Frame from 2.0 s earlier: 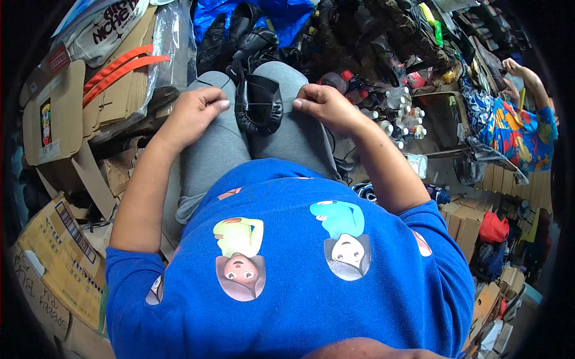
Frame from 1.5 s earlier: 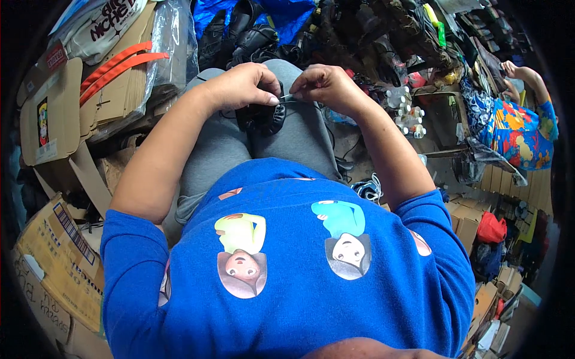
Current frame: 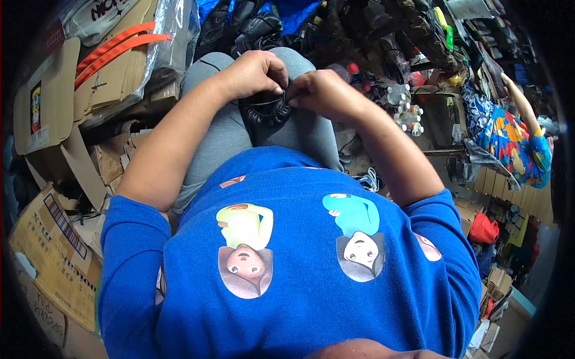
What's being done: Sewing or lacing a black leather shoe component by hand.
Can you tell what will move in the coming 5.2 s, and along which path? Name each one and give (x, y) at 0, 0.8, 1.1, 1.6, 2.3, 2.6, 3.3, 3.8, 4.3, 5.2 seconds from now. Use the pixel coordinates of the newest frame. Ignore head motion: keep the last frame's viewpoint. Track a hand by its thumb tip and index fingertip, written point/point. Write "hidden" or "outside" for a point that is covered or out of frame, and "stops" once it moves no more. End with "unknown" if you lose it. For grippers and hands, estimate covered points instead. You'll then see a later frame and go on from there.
black leather shoe upper: (265, 109) (268, 94) (268, 94) (268, 92) (270, 74) (275, 75) (276, 82) (269, 103) (273, 103) (274, 97)
black thread with needles: (268, 101) (296, 99) (295, 97) (205, 77) (278, 88) (202, 76) (210, 73) (308, 107) (311, 108) (290, 97)
left hand: (276, 94)/(281, 85) (172, 27)/(170, 58) (157, 35)/(165, 59) (247, 125)/(254, 107) (254, 109)/(252, 90) (265, 127)/(263, 100) (279, 129)/(275, 113) (283, 88)/(282, 84) (295, 90)/(302, 89) (271, 72)/(284, 63)
right hand: (296, 105)/(288, 98) (375, 134)/(381, 137) (393, 130)/(382, 135) (280, 95)/(285, 76) (295, 96)/(305, 103) (291, 93)/(307, 94) (313, 111)/(323, 112) (315, 100)/(303, 90) (322, 105)/(311, 96) (304, 101)/(299, 93)

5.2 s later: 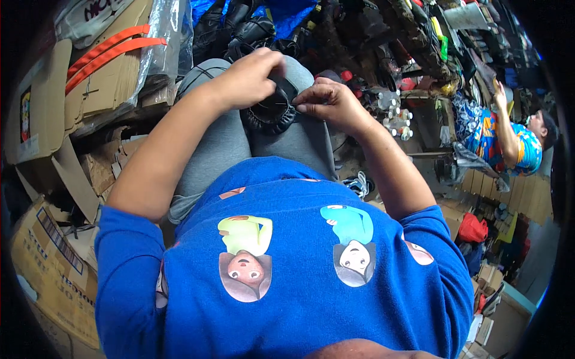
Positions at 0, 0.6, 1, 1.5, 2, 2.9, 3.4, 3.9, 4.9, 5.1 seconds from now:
black leather shoe upper: (271, 106) (274, 98) (275, 93) (273, 110) (277, 100) (279, 99) (277, 100) (265, 98) stops
black thread with needles: (287, 106) (285, 103) (304, 120) (303, 119) (299, 116) (305, 117) (304, 113) (301, 100) (291, 101) (293, 96)
left hand: (269, 81)/(282, 71) (254, 110)/(263, 105) (255, 106)/(267, 102) (265, 100)/(277, 97) (266, 108)/(270, 99) (271, 103)/(274, 98) (270, 102)/(270, 99) (164, 116)/(166, 111) unknown
right hand: (301, 110)/(297, 103) (311, 116)/(296, 106) (315, 109)/(295, 102) (307, 107)/(291, 102) (296, 110)/(289, 101) (330, 116)/(331, 114) (308, 99)/(310, 97) (358, 102)/(359, 101) (409, 144)/(407, 138) (352, 119)/(345, 107)

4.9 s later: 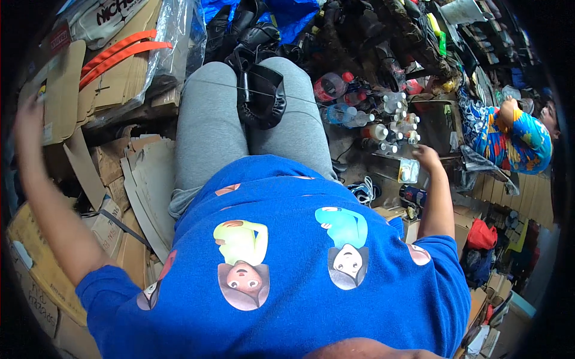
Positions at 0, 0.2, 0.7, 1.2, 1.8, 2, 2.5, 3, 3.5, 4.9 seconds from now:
black leather shoe upper: (261, 95) (261, 95) (268, 111) (269, 113) (275, 96) (269, 95) (269, 95) (269, 95) (267, 93) (272, 85)
black thread with needles: (289, 98) (297, 98) (322, 116) (289, 105) (306, 92) (298, 92) (290, 98) (290, 101) (296, 102) (269, 106)
left hand: (37, 102)/(34, 92) (231, 82)/(241, 64) (282, 101)/(284, 96) (274, 110)/(289, 105) (262, 111)/(262, 99) (229, 81)/(235, 70) (205, 45)/(202, 75) (161, 97)/(168, 90) (245, 96)/(258, 65) (264, 74)/(265, 52)
right hand: (416, 152)/(415, 147) (354, 122)/(348, 110) (300, 104)/(296, 97) (308, 112)/(296, 106) (397, 82)/(380, 74) (413, 102)/(403, 91) (381, 132)/(385, 138) (414, 126)/(402, 120) (279, 101)/(285, 81) (285, 101)/(293, 108)

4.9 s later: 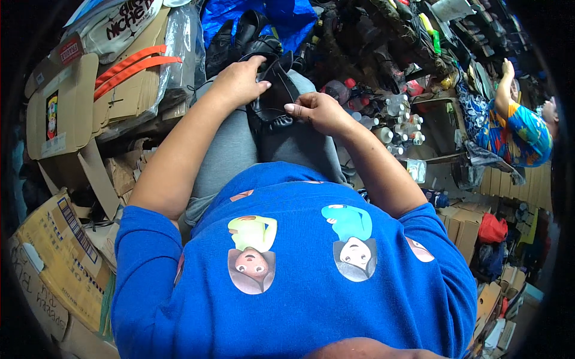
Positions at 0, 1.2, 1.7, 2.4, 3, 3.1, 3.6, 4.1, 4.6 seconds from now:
black leather shoe upper: (273, 97) (268, 94) (270, 110) (267, 117) (269, 118) (269, 119) (273, 120) (271, 109) (275, 104)
black thread with needles: (271, 117) (214, 101) (300, 112) (297, 117) (297, 119) (296, 120) (302, 118) (287, 113) (275, 119)
left hand: (264, 87)/(262, 65) (281, 143)/(278, 128) (271, 107)/(270, 97) (281, 106)/(284, 104) (279, 106)/(288, 105) (280, 107)/(288, 105) (282, 113)/(294, 108) (261, 92)/(276, 84) (255, 123)/(264, 115)
right hand: (286, 111)/(295, 117) (294, 117)/(310, 122) (337, 108)/(342, 116) (309, 113)/(299, 108) (307, 121)/(298, 112) (307, 118)/(298, 110) (311, 115)/(301, 110) (305, 117)/(300, 109) (311, 130)/(296, 116)

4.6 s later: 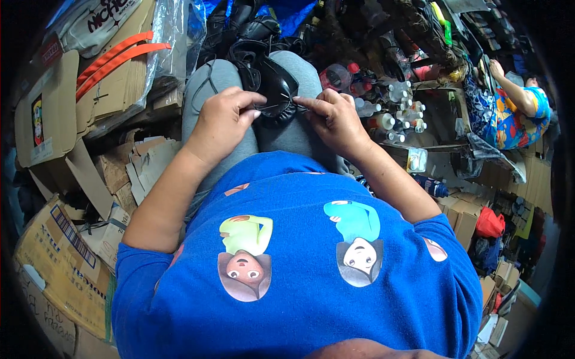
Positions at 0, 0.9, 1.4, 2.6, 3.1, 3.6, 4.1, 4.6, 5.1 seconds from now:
black thread with needles: (274, 106) (286, 100) (289, 100) (284, 98) (289, 98) (296, 97) (311, 93) (288, 102) (294, 95)
left hand: (252, 112)/(262, 102) (263, 103)/(273, 98) (266, 101)/(275, 97) (260, 106)/(269, 95) (276, 101)/(279, 91) (261, 100)/(261, 96) (271, 98)/(278, 96) (265, 103)/(272, 100) (147, 99)/(152, 96)
right hand: (313, 118)/(298, 102) (318, 103)/(298, 97) (313, 104)/(297, 98) (304, 108)/(292, 97) (297, 103)/(293, 95) (307, 99)/(306, 96) (335, 84)/(338, 83) (306, 104)/(309, 100) (378, 70)/(372, 72)

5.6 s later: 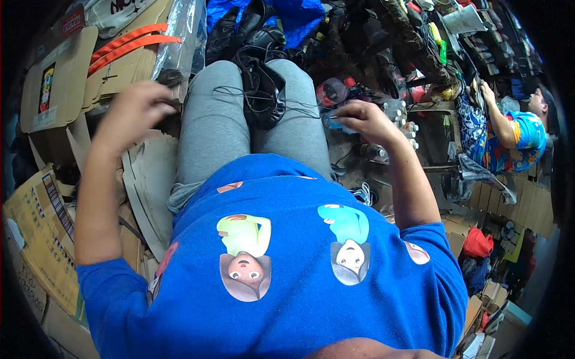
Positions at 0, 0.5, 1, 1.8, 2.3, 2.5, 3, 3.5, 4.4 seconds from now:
black leather shoe upper: (263, 92) (263, 92) (263, 108) (266, 114) (273, 97) (264, 95) (264, 95) (268, 95) (268, 105)
black thread with needles: (292, 104) (288, 101) (289, 98) (282, 107) (285, 103) (289, 97) (287, 107) (302, 113) (305, 118)
left hand: (159, 107)/(159, 99) (105, 83)/(105, 68) (272, 96)/(274, 89) (270, 111)/(284, 106) (264, 97)/(265, 78) (218, 111)/(209, 103) (191, 39)/(183, 67) (265, 127)/(258, 103) (278, 87)/(278, 77)
right hand: (343, 121)/(339, 116) (384, 149)/(381, 142) (296, 101)/(293, 93) (302, 113)/(289, 109) (306, 104)/(303, 103) (416, 92)/(403, 81) (359, 144)/(369, 149) (346, 88)/(342, 85) (310, 107)/(299, 96)

